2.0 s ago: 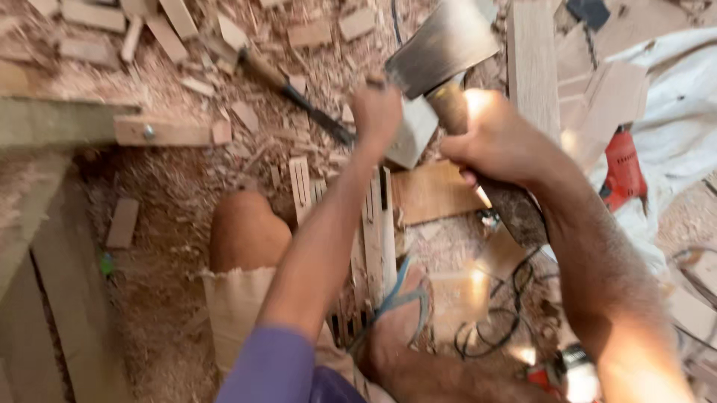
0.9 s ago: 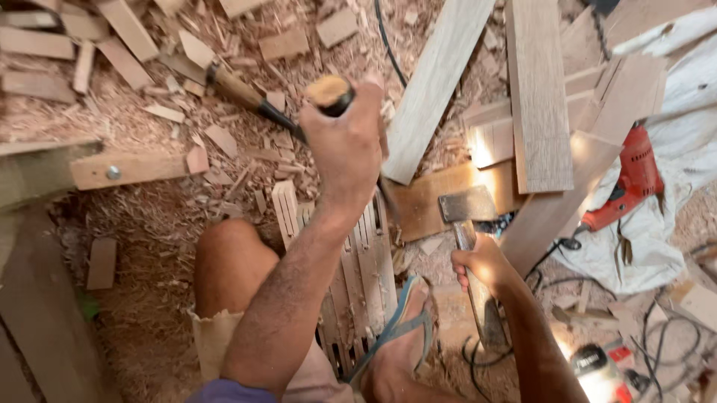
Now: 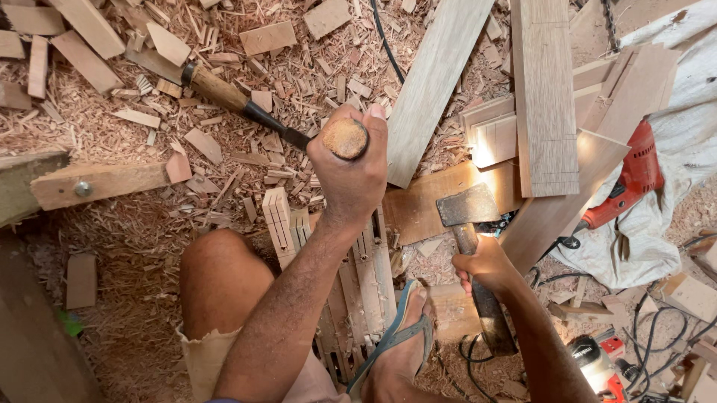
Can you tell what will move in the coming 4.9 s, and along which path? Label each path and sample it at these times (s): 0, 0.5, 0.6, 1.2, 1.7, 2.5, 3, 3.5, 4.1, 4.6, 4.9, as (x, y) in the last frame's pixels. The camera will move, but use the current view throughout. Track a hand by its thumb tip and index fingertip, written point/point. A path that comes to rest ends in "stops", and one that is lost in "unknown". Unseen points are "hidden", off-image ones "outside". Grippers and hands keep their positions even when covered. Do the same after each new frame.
hatchet with wooden handle: (467, 238) (468, 236) (470, 231) (531, 47) (499, 69) (411, 39) (536, 124) (589, 189) (553, 115) (490, 51) (401, 107)
narrow chisel with dark handle: (348, 153) (396, 119) (386, 109) (350, 99) (360, 97) (367, 131) (337, 205) (380, 184) (370, 131) (357, 113) (368, 138)
left hand: (379, 112)/(375, 144) (414, 91)/(412, 110) (418, 83)/(418, 101) (380, 45)/(385, 59) (375, 37)/(379, 52) (396, 78)/(384, 99) (378, 157)/(368, 189) (407, 154)/(398, 180) (393, 113)/(388, 124) (381, 74)/(382, 91) (389, 85)/(384, 94)
right hand: (455, 263)/(462, 267) (456, 260)/(464, 262) (458, 254)/(463, 252) (504, 86)/(510, 60) (424, 39)/(443, 49) (407, 87)/(425, 96) (502, 168)/(506, 150) (541, 226)/(556, 206) (512, 181)/(518, 172) (469, 124)/(473, 101) (426, 146)/(435, 121)

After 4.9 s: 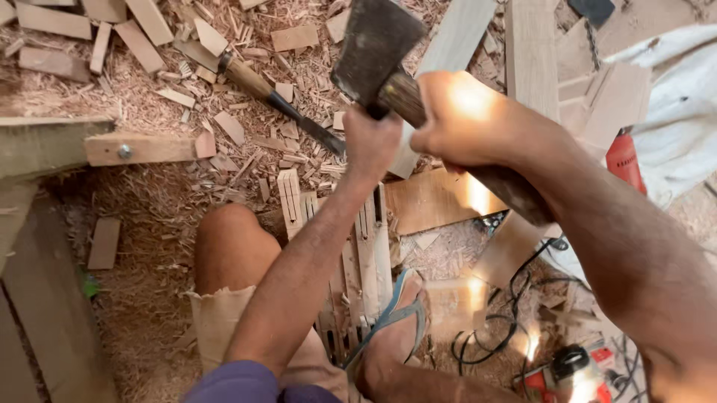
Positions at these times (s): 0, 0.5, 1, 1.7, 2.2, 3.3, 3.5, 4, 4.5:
hatchet with wooden handle: (408, 98) (410, 92) (410, 92) (462, 139) (448, 239) (625, 301) (524, 276) (518, 263) (507, 261)
narrow chisel with dark handle: (376, 134) (377, 130) (378, 128) (368, 137) (326, 185) (408, 224) (415, 226) stops
left hand: (397, 88)/(393, 96) (397, 84)/(392, 96) (391, 94)/(388, 110) (382, 100)/(375, 110) (365, 148)/(363, 178) (421, 197)/(414, 210) (442, 209)/(428, 213) (450, 218)/(434, 214) (449, 210)/(439, 202)
right hand: (427, 133)/(436, 113) (419, 130)/(437, 118) (425, 130)/(446, 134) (452, 174)/(450, 162) (436, 260)/(439, 256) (561, 309)/(573, 318) (488, 295)/(493, 277) (509, 286)/(516, 281) (481, 286)/(490, 260)

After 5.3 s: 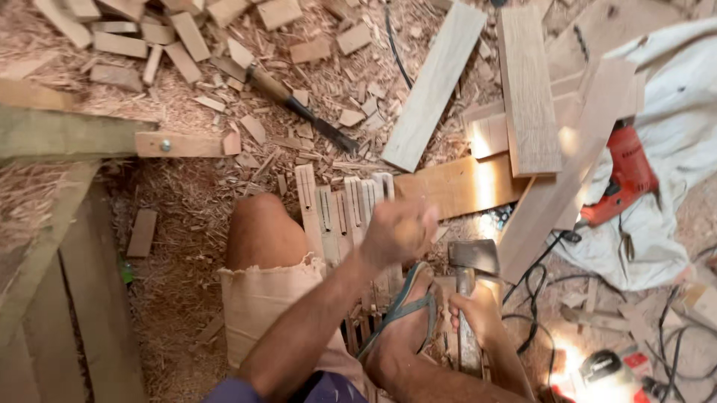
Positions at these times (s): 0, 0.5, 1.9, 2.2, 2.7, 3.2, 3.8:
hatchet with wooden handle: (467, 285) (479, 272) (449, 180) (635, 77) (555, 26) (509, 74) (478, 86)
narrow chisel with dark handle: (406, 231) (435, 318) (392, 177) (388, 117) (382, 122) (386, 129) (394, 132)
left hand: (436, 196)/(422, 218) (458, 258)/(439, 269) (432, 142)/(425, 146) (414, 101)/(408, 120) (403, 84)/(395, 98) (407, 86)/(398, 104) (411, 112)/(409, 126)
right hand: (452, 298)/(454, 292) (448, 309)/(448, 301) (469, 205)/(482, 181) (532, 122)/(542, 150) (485, 79)/(503, 70) (455, 35)/(468, 50) (429, 91)/(443, 90)

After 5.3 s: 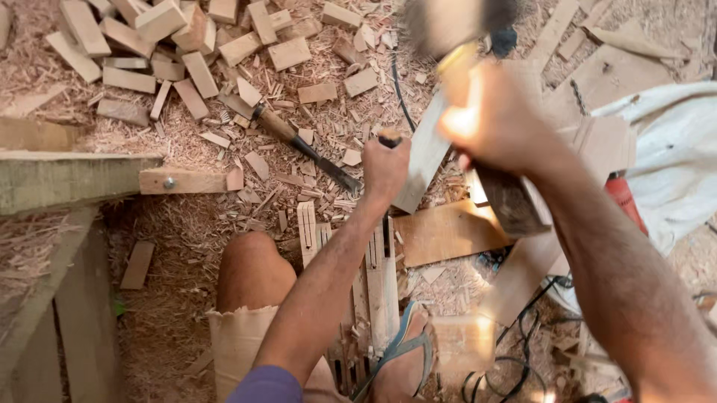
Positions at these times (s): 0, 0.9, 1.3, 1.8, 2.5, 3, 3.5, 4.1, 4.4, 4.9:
hatchet with wooden handle: (462, 78) (471, 90) (434, 134) (447, 159) (453, 280) (454, 277) (452, 281) (453, 281) (453, 281) (481, 283)
narrow chisel with dark handle: (388, 168) (380, 172) (379, 172) (381, 172) (377, 176) (383, 184) (314, 149) (336, 133) stops
wide chisel with brown wooden handle: (304, 147) (304, 147) (304, 147) (304, 147) (304, 147) (304, 147) (304, 147) (302, 146) (300, 153) (387, 239)
left hand: (405, 143)/(404, 158) (394, 146)/(391, 162) (394, 142)/(388, 151) (399, 141)/(395, 149) (396, 154)/(396, 162) (404, 173)/(400, 191) (284, 121)/(294, 134) (295, 119)/(270, 118) (312, 129)/(300, 130) (422, 226)/(409, 232)
right hand: (440, 133)/(455, 137) (456, 133)/(471, 129) (437, 175)/(450, 170) (437, 193)/(442, 186) (442, 308)/(447, 307) (440, 299)/(445, 308) (438, 301)/(445, 303) (439, 302)/(445, 300) (439, 302)/(444, 302) (460, 302)/(466, 296)

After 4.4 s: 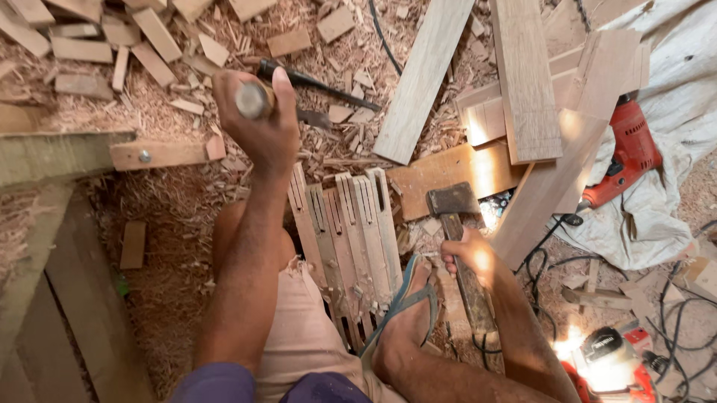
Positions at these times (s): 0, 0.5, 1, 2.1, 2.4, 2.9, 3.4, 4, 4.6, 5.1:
hatchet with wooden handle: (454, 229) (480, 226) (539, 243) (499, 228) (514, 243) (516, 231) (497, 227) (472, 220) (481, 234) (494, 222)
wide chisel with brown wooden handle: (272, 107) (375, 188) (404, 181) (405, 163) (417, 182) (424, 179) (403, 143) (409, 183) (411, 145) (417, 167)
left hand: (282, 79)/(268, 82) (409, 169)/(396, 177) (437, 171)/(426, 175) (435, 160)/(428, 164) (442, 174)/(436, 169) (450, 176)/(447, 167) (441, 152)/(436, 148) (451, 181)/(444, 161) (447, 155)/(440, 150) (442, 166)/(438, 155)
right hand: (441, 251)/(447, 251) (459, 247)/(465, 240) (486, 258)/(499, 255) (470, 245)/(494, 217) (466, 257)/(487, 261) (456, 247)/(473, 251) (469, 246)/(489, 219) (456, 236)/(477, 235) (461, 254)/(480, 239) (467, 236)/(489, 245)

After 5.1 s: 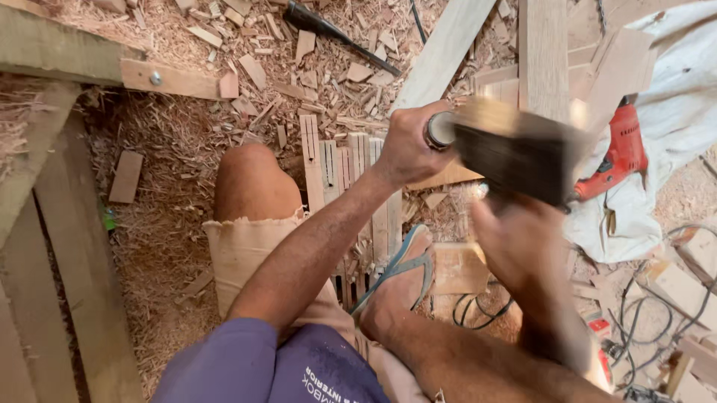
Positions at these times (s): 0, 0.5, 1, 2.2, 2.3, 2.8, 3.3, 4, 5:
hatchet with wooden handle: (506, 193) (475, 195) (529, 226) (454, 200) (486, 199) (443, 199) (514, 231) (448, 192) (467, 175)
wide chisel with brown wooden handle: (432, 137) (420, 157) (427, 78) (397, 137) (404, 99) (390, 160) (393, 179) (395, 164) (274, 19)
left hand: (460, 136)/(457, 125) (471, 156)/(468, 131) (460, 90)/(452, 65) (438, 132)/(423, 128) (431, 103)/(418, 107) (445, 149)/(430, 145) (437, 168)/(425, 154) (452, 154)/(436, 138) outside
right hand: (478, 204)/(497, 216) (474, 219)/(486, 193) (493, 229)/(498, 230) (448, 225)/(451, 215) (467, 219)/(474, 212) (443, 218)/(455, 200) (477, 229)/(480, 193) (450, 209)/(457, 192) (451, 196)/(455, 185)

